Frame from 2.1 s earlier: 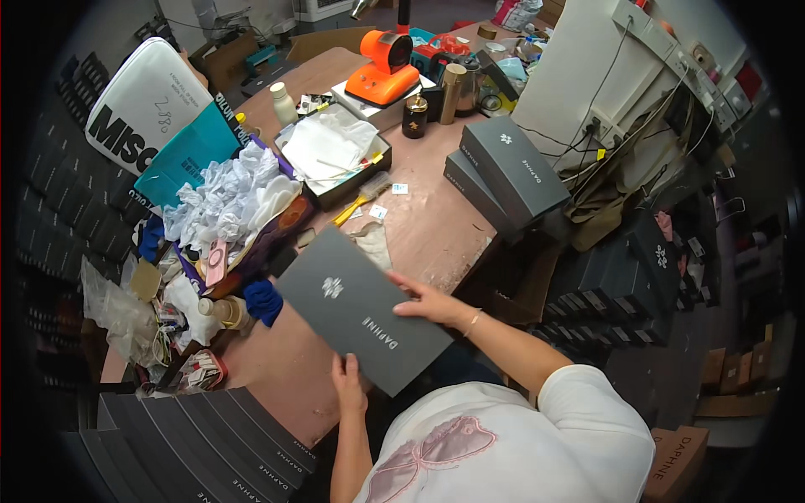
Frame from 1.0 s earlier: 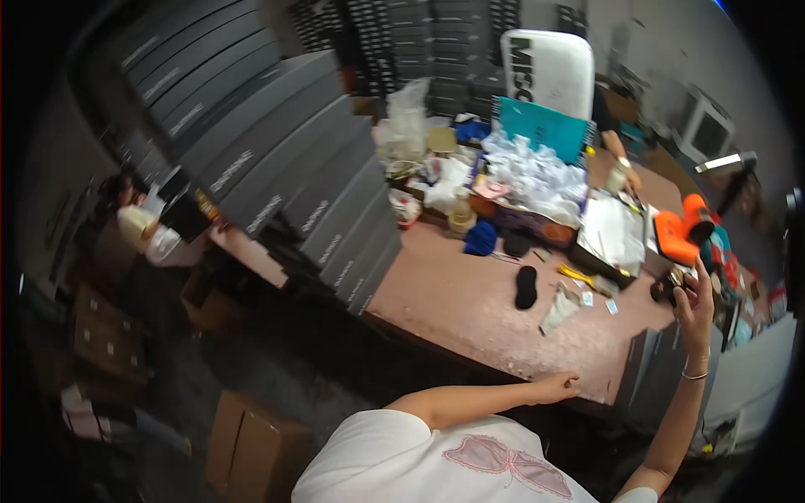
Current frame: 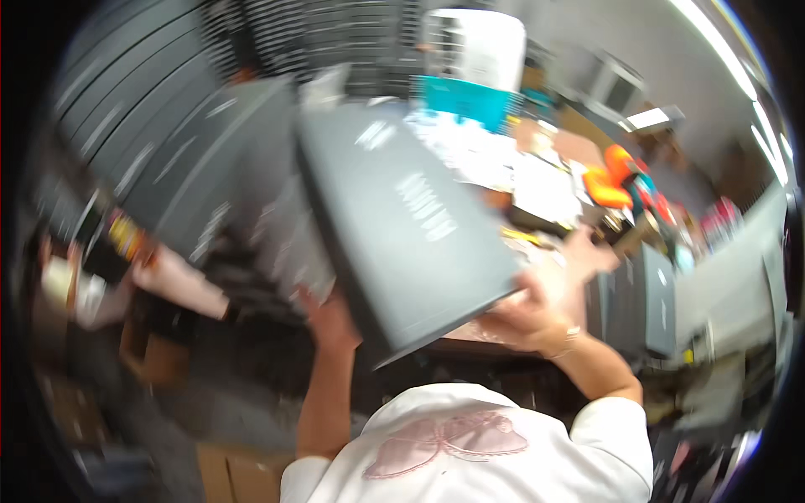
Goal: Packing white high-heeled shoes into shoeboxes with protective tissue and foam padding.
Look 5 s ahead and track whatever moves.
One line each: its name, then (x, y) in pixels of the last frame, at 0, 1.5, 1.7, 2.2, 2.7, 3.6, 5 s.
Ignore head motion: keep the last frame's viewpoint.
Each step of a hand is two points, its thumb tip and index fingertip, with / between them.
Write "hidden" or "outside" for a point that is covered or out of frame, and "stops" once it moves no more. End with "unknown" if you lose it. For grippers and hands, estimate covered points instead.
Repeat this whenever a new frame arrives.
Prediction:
gray DAPHNE shoebox: (402, 226) (642, 302) (643, 297) (638, 280) stops
gray shoebox base: (292, 239) (404, 283) (404, 283) (404, 283) (401, 291) (422, 231) (422, 231)
gray shoebox lid: (287, 220) (400, 279) (400, 279) (400, 279) (401, 291) (417, 231) (348, 218)
left hand: (300, 292)/(334, 266) (598, 255)/(593, 265) (594, 260)/(588, 268) (559, 281)/(555, 265) (382, 317)/(373, 316) (379, 284)/(371, 278) (381, 237)/(393, 240)
right hand: (492, 310)/(480, 311) (617, 374)/(606, 364) (619, 371)/(607, 363) (555, 355)/(543, 355) (429, 309)/(427, 322) (445, 283)/(441, 285) (425, 251)/(424, 245)

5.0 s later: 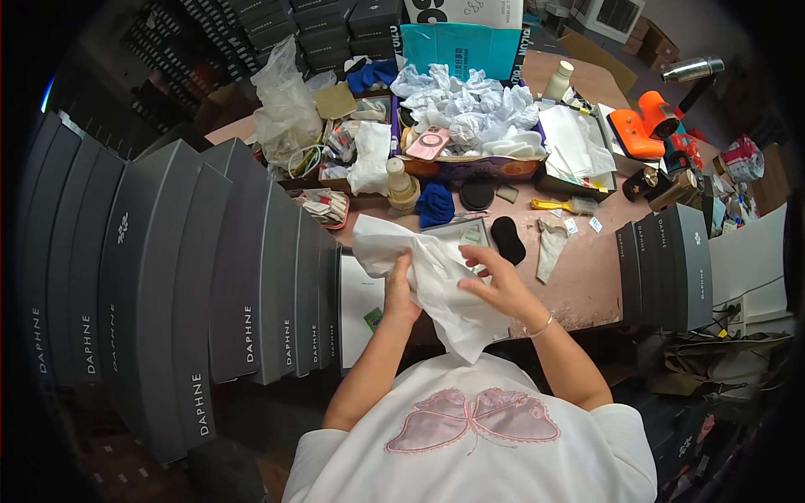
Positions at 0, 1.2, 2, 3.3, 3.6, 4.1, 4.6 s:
white high-heeled shoe: (434, 287) (500, 293) (437, 312) (437, 331) (444, 327) (448, 321) (431, 317)
white tissue wrapping sleeve: (428, 283) (356, 277) (364, 248) stops
white paper stuffing wad: hidden hidden (442, 302) (465, 254) stops
left hand: (406, 251)/(420, 246) (341, 252)/(329, 237) (442, 340)/(445, 314) (405, 263)/(416, 271) (411, 271)/(417, 271) (426, 264)/(436, 260) (411, 260)/(416, 254)
right hand: (466, 273)/(463, 263) (506, 309)/(507, 280) (448, 325)/(449, 304) (405, 310)/(412, 302) (416, 315)/(416, 314) (427, 296)/(426, 281) (407, 292)/(417, 266)

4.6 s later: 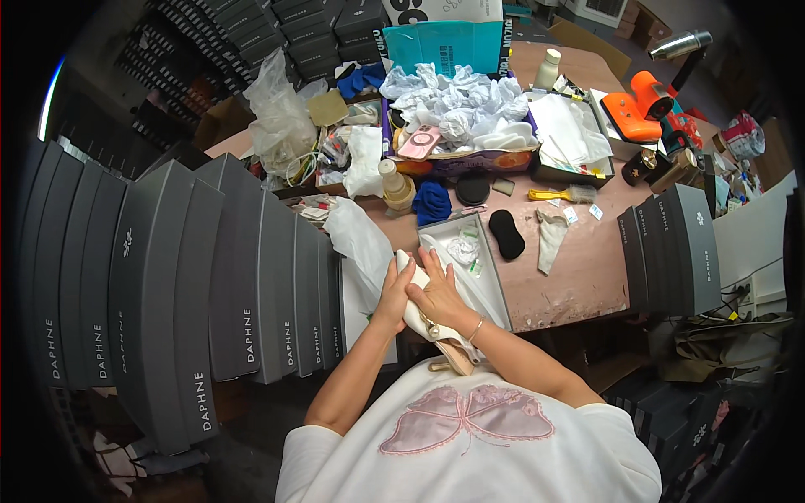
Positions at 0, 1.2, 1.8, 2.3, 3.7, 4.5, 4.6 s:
white high-heeled shoe: (430, 314) (416, 308) (435, 294) (443, 296) (401, 255) stops
white high-heeled shoe: hidden hidden hidden hidden (430, 293) (456, 276) (448, 274)
white tissue wrapping sleeve: (458, 274) (458, 274) (458, 274) hidden (410, 290) (428, 284) (418, 287)
white paper stuffing wad: (462, 249) (446, 268) (436, 291) (428, 301) hidden hidden hidden
left hand: (406, 259)/(413, 253) (426, 332)/(401, 301) (446, 321)/(415, 290) (452, 316)/(411, 298) (416, 279)/(412, 267) (457, 306)/(428, 276) (465, 312)/(440, 285)
right hand: (405, 291)/(414, 265) (459, 273)/(449, 251) (453, 289)/(454, 279) (441, 292)/(418, 259) (458, 317)/(452, 291) (477, 283)/(466, 276) (469, 281)/(457, 274)

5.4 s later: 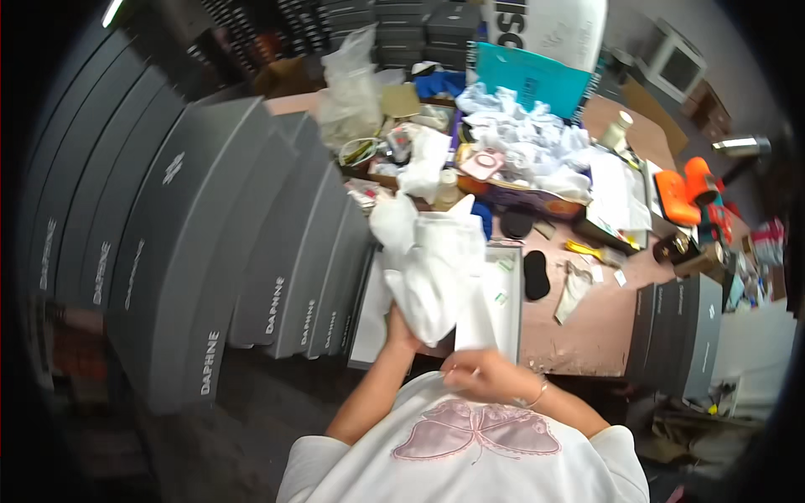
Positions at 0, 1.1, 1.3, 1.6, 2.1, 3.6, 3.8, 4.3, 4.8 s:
white high-heeled shoe: (428, 289) (496, 344) (471, 348) (459, 334) (447, 328) (455, 353) (448, 333) (451, 343) (441, 325)
white tissue wrapping sleeve: (436, 270) (495, 286) stops
white paper stuffing wad: hidden (507, 341) (480, 326) (462, 324) (482, 278) stops
left hand: (405, 283)/(426, 274) (500, 327)/(504, 316) (476, 344)/(482, 328) (458, 350)/(456, 317) (429, 318)/(448, 312) (442, 279)/(449, 274) (433, 272)/(436, 264) (439, 282)/(442, 272) (433, 270)/(446, 270)
right hand: (464, 364)/(460, 361) (537, 338)/(538, 311) (491, 320)/(502, 301) (459, 337)/(465, 324) (431, 327)/(435, 317) (431, 318)/(444, 319) (426, 305)/(432, 313) (439, 308)/(425, 315) (450, 346)/(449, 330)

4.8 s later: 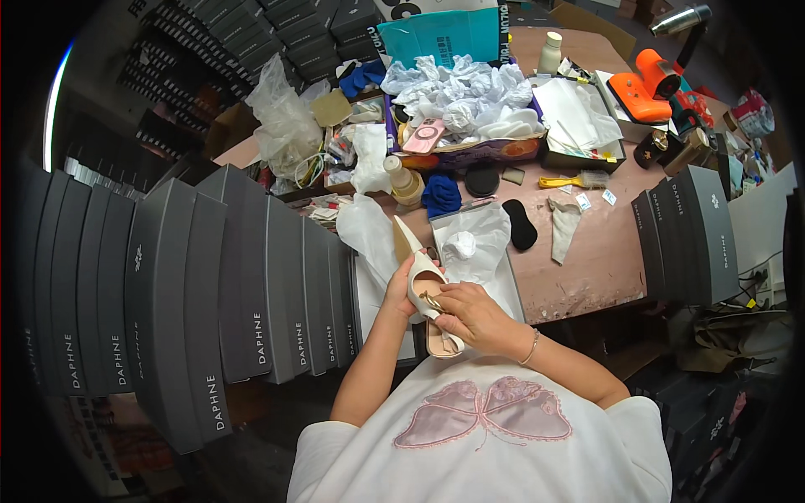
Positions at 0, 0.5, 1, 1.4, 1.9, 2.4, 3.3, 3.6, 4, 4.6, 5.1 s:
white high-heeled shoe: (405, 241) (405, 241) (405, 241) (405, 241) (405, 241) (405, 241) (405, 241) (405, 241) (405, 241) (415, 258) (387, 258)
white high-heeled shoe: (433, 304) (479, 309) (472, 323) (449, 352) (450, 344) (448, 319) (458, 303) (465, 305) (455, 285) (505, 279) (494, 279)
white paper stuffing wad: (462, 245) (462, 245) (462, 245) (462, 245) (462, 245) (463, 241) (462, 293) (472, 288) (456, 265) hidden hidden
left hand: (412, 254)/(426, 249) (438, 258)/(445, 252) (428, 278)/(434, 268) (413, 302)/(409, 289) (421, 299)/(420, 284) (433, 316)/(455, 303) (466, 321)/(459, 291) (470, 319)/(465, 293) (444, 279)/(472, 280) (419, 269)/(429, 259) (396, 287)/(388, 264)
right hand: (438, 323)/(436, 307) (447, 287)/(441, 270) (444, 288)/(452, 298) (427, 318)/(426, 300) (458, 354)/(446, 336) (457, 241)/(458, 219) (464, 312)/(455, 293) (466, 295)/(475, 270) (481, 282)/(484, 235) (516, 289)/(514, 277) (503, 267)/(489, 261)

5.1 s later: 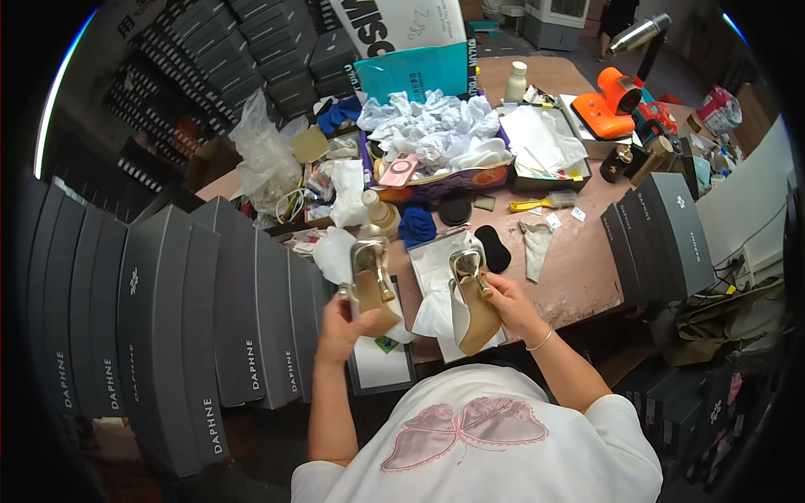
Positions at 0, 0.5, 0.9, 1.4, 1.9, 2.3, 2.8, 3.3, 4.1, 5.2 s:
white high-heeled shoe: (371, 287) (433, 323) (428, 324) (417, 328) (421, 345) (428, 345) (428, 326) (427, 345) (383, 310) (393, 325)
white high-heeled shoe: (473, 299) (474, 317) (469, 320) (464, 314) (451, 303) (451, 303) (451, 303) (451, 303) (451, 303) (449, 322)
black oval sponge pad: (492, 248) (492, 248) (492, 248) (492, 248) (492, 248) (492, 248) (480, 223) (430, 283) (468, 340) (473, 336)
left hand: (380, 313)/(372, 293) (435, 345)/(429, 327) (437, 342)/(428, 330) (422, 338)/(415, 330) (424, 365)/(420, 344) (429, 362)/(426, 341) (431, 335)/(426, 314) (432, 349)/(428, 330) (391, 327)/(380, 316) (424, 309)/(429, 306)
right hand: (481, 288)/(467, 284) (484, 300)/(466, 297) (477, 299)/(461, 296) (467, 290)/(455, 292) (436, 327)/(430, 303) (483, 252)/(470, 255) (482, 233)/(484, 213) (458, 268)/(437, 257) (463, 334)/(459, 308) (469, 327)/(465, 327)

